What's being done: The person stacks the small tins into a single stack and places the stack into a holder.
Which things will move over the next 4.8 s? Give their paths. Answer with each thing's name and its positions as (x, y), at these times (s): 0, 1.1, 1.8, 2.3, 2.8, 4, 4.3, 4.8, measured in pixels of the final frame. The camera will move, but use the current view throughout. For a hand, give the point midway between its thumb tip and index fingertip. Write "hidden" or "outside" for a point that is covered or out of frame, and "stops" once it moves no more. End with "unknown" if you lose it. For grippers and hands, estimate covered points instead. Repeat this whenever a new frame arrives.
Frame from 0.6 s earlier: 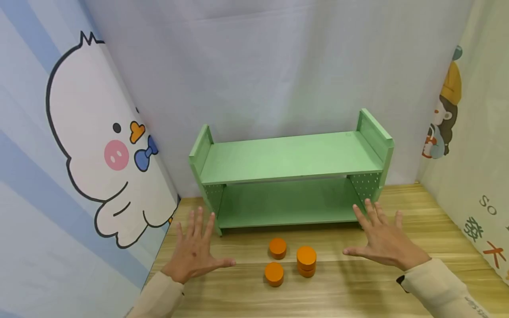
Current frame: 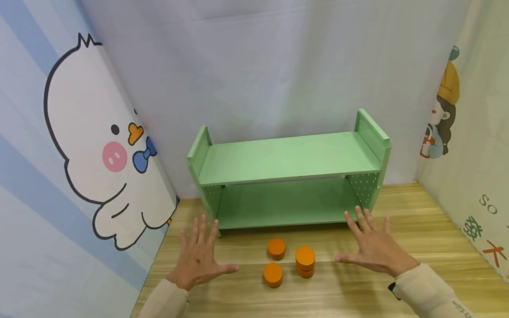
right hand: (332, 229) (321, 237) (315, 242) (311, 244) (308, 249) (300, 253) stops

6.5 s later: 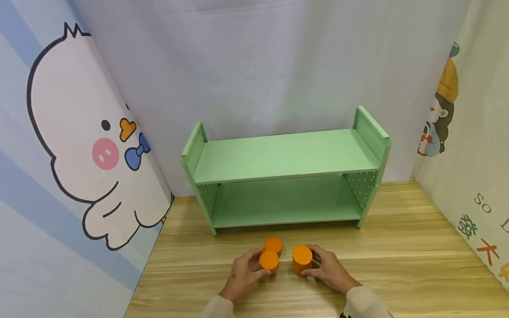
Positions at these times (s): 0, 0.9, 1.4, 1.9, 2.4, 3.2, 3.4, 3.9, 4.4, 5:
small round orange tin: (269, 262) (273, 254) (277, 251) (282, 251) (286, 250) (291, 249) (292, 249) (296, 249) (300, 249) (301, 249)
left hand: (264, 254) (268, 246) (273, 244) (276, 244) (280, 243) (284, 242) (286, 241) (290, 242) stops

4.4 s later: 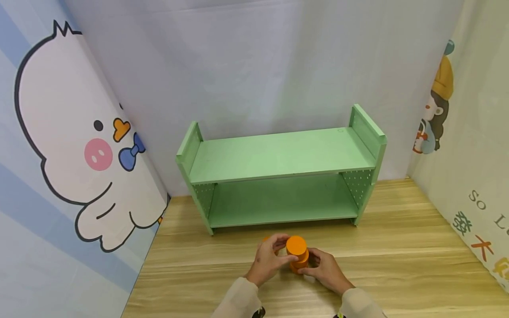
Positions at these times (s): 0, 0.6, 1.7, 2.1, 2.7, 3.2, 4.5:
left hand: (290, 241) (291, 241) (279, 239) (275, 239) (269, 240) stops

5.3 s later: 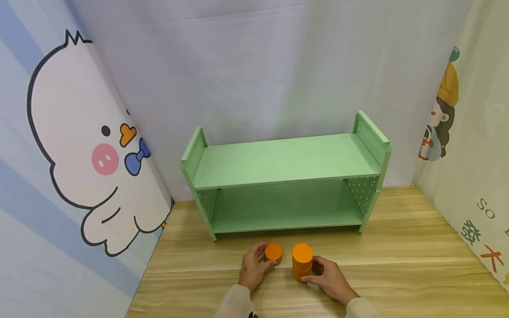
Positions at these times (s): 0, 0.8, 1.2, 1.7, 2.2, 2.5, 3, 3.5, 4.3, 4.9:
small round orange tin: (274, 254) (274, 254) (274, 255) (273, 254) (271, 253) (271, 250) (272, 247) (274, 245) (274, 241) (279, 243)

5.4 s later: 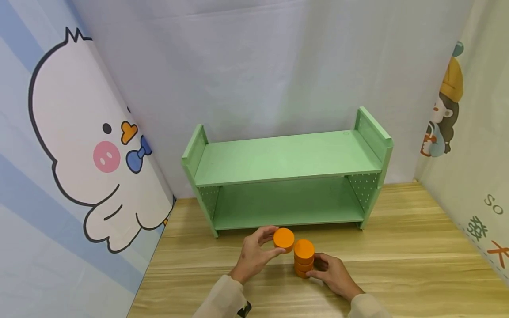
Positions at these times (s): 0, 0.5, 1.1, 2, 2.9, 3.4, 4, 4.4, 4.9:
small round orange tin: (284, 240) (287, 241) (292, 243) (300, 244) (305, 244) stops
left hand: (277, 234) (281, 235) (286, 236) (293, 236) (297, 237) (291, 247) (292, 256) (294, 258) (296, 257)

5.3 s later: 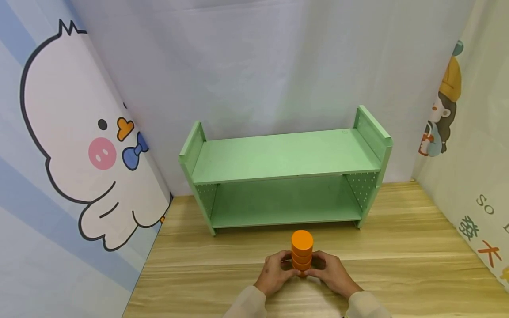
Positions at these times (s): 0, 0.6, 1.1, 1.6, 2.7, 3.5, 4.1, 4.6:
small round orange tin: (302, 255) (302, 255) (301, 254) (298, 251) (290, 242) (285, 237) (284, 225) (283, 215)
small round orange tin: (302, 243) (302, 243) (301, 242) (299, 238) (290, 229) (285, 222) (284, 209) (282, 199)
pair of stacked orange tins: (301, 266) (302, 266) (300, 265) (297, 263) (290, 255) (285, 250) (285, 240) (284, 231)
left hand: (294, 255) (294, 256) (293, 255) (290, 253) (283, 248) (279, 243) (279, 233) (277, 227)
right hand: (299, 257) (299, 257) (297, 257) (294, 254) (287, 248) (283, 243) (283, 234) (283, 227)

